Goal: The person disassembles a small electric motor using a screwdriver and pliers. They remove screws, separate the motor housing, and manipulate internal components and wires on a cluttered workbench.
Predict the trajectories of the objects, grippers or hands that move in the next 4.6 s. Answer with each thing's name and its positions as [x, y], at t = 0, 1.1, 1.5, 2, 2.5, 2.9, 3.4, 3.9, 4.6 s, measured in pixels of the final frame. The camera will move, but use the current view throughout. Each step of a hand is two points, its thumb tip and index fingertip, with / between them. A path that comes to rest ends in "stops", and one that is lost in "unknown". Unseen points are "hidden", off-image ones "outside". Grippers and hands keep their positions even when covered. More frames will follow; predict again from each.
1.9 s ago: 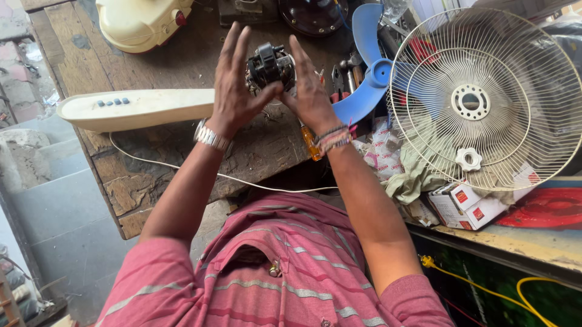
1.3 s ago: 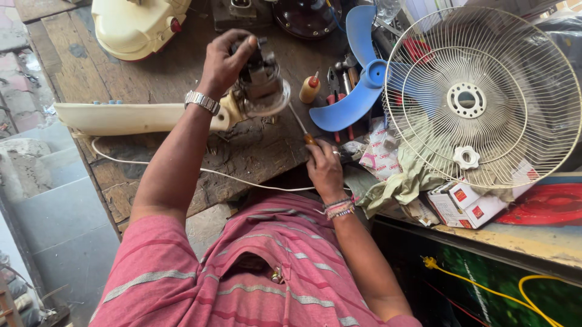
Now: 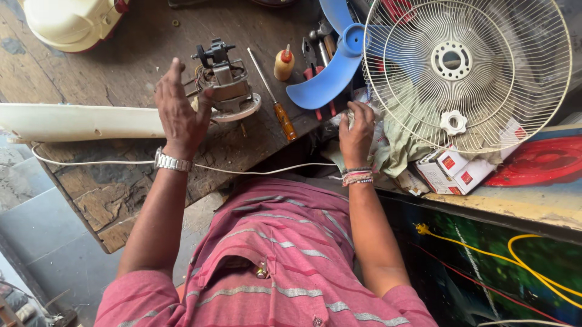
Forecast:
fan motor on white stand arm: [153, 123] [157, 121] [151, 122] [143, 127] stops
red and green handled screwdriver: hidden [381, 71] [373, 78] [372, 81] [362, 136] [324, 179] [167, 86] [205, 50] [219, 15]
red-handled pliers: [314, 73] [314, 73] [314, 73] [314, 73] [314, 73] [314, 73] [311, 78] [312, 137] [319, 160]
left hand: [210, 89]/[173, 60] [215, 89]/[181, 63] [213, 91]/[182, 67] [211, 96]/[181, 74] [244, 124]/[227, 104] [306, 170]/[314, 155] [207, 82]/[204, 75] [230, 67]/[223, 52] [241, 58]/[237, 51]
right hand: [343, 115]/[349, 103] [372, 88]/[378, 75] [372, 98]/[371, 108] [367, 95]/[382, 92] [356, 154]/[369, 150] [357, 212]/[363, 176] [308, 118]/[319, 110] [328, 154]/[323, 162] [308, 195]/[307, 185]

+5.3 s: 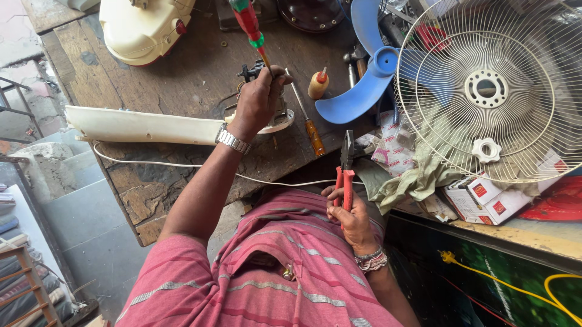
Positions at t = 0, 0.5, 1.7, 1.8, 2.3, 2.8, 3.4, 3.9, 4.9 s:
fan motor on white stand arm: [191, 131] [192, 132] [186, 134] [186, 133] [189, 126] [188, 103] [191, 107] stops
red and green handled screwdriver: [257, 43] [257, 45] [269, 35] [265, 38] [246, 33] [248, 0] outside [264, 0] outside
red-handled pliers: [346, 176] [343, 176] outside [298, 3] [386, 6] [395, 10] [395, 15] [391, 12] outside
left hand: [282, 79]/[281, 75] [281, 79]/[281, 74] [282, 83]/[280, 79] [281, 81]/[280, 78] [271, 73]/[271, 70] [270, 31]/[270, 32] [273, 36]/[274, 23] [276, 39]/[269, 11] [280, 38]/[284, 34]
right hand: [331, 208]/[330, 196] [329, 209]/[328, 197] [357, 4]/outside [342, 46]/outside [395, 47]/outside [405, 43]/outside [400, 51]/outside [399, 45]/outside [381, 31]/outside

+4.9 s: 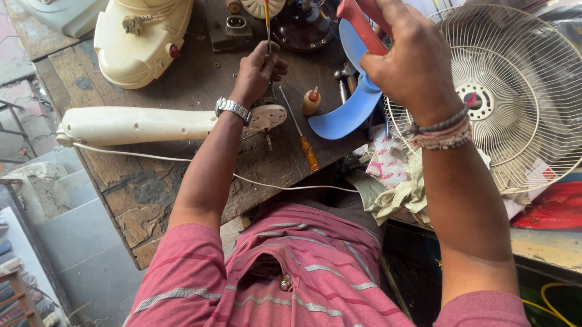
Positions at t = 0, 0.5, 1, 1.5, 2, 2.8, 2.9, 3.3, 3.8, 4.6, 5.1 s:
fan motor on white stand arm: [189, 124] [186, 122] [190, 124] [193, 146] [192, 148] [191, 150] [191, 150] [191, 151] [189, 155] stops
red and green handled screwdriver: [267, 13] [269, 2] [249, 14] [217, 83] [225, 69] [264, 42] [266, 44] [266, 42] [281, 48] [257, 45] [271, 48]
red-handled pliers: [362, 20] [371, 14] [378, 9] [371, 106] [369, 129] [375, 127] [375, 126] [379, 116] [422, 41] [424, 48] [428, 52]
left hand: [275, 56]/[279, 51] [279, 57]/[281, 56] [268, 45]/[268, 46] [261, 89]/[260, 88] [266, 88]/[265, 85] [278, 90]/[275, 84] [279, 90]/[276, 86] [280, 90]/[277, 86] [281, 97]/[278, 92] [272, 93]/[270, 90] [276, 97]/[276, 93]

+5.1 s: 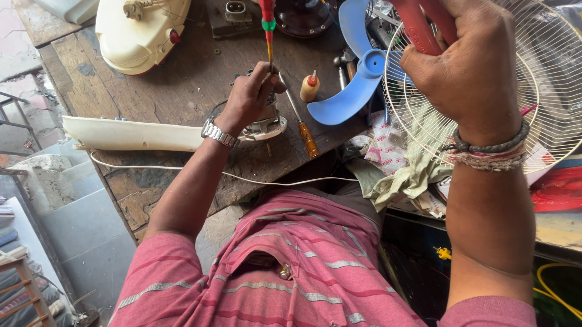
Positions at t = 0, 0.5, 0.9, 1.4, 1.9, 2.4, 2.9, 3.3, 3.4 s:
red and green handled screwdriver: [268, 27] [280, 27] [283, 29] [246, 29] [250, 28] [246, 40] [277, 65] [352, 110] [377, 109]
red-handled pliers: [423, 20] [420, 19] [421, 15] [421, 10] [360, 139] [342, 134] [311, 126] stops
left hand: [274, 79]/[274, 74] [277, 79]/[277, 74] [277, 82]/[277, 77] [270, 76]/[268, 72] [271, 72]/[268, 68] [270, 76]/[268, 74] [280, 87]/[279, 81] [286, 96]/[283, 75] [282, 95]/[278, 73]
right hand: [421, 44]/outside [419, 42]/[418, 14] [419, 0]/[433, 6] [417, 28]/[427, 15] [359, 164]/[372, 130] [336, 161]/[353, 132] [310, 138]/[324, 106] [342, 108]/[349, 99] [367, 109]/[375, 104]

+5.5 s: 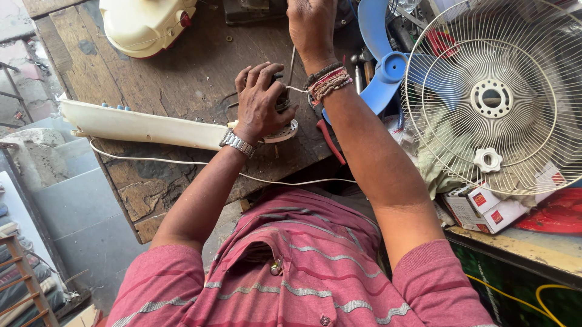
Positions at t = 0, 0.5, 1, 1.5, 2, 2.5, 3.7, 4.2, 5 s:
orange-handled long screwdriver: [294, 53] [289, 51] [279, 42] [276, 41] [280, 34] [274, 28] [280, 31] stops
left hand: [295, 107]/[282, 94] [294, 107]/[283, 90] [294, 107]/[285, 81] [292, 106]/[285, 81] [292, 107]/[284, 85] [291, 111]/[282, 89] [292, 107]/[286, 89] [291, 105]/[285, 87] [291, 108]/[283, 94]
right hand: outside/[295, 6] outside/[287, 6] outside/[269, 8] outside/[266, 11] outside outside outside outside outside

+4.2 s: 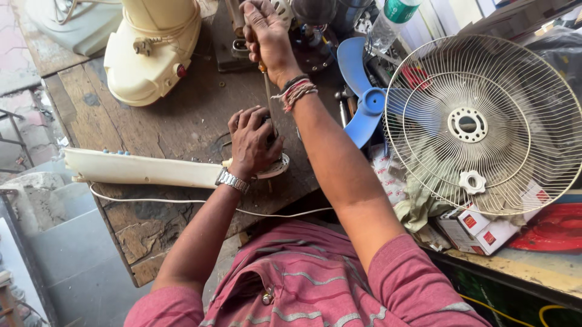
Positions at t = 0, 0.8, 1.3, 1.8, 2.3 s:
right hand: [252, 11]/[246, 19] [253, 5]/[247, 28] [254, 7]/[243, 24] [250, 9]/[248, 26] [266, 35]/[268, 45]

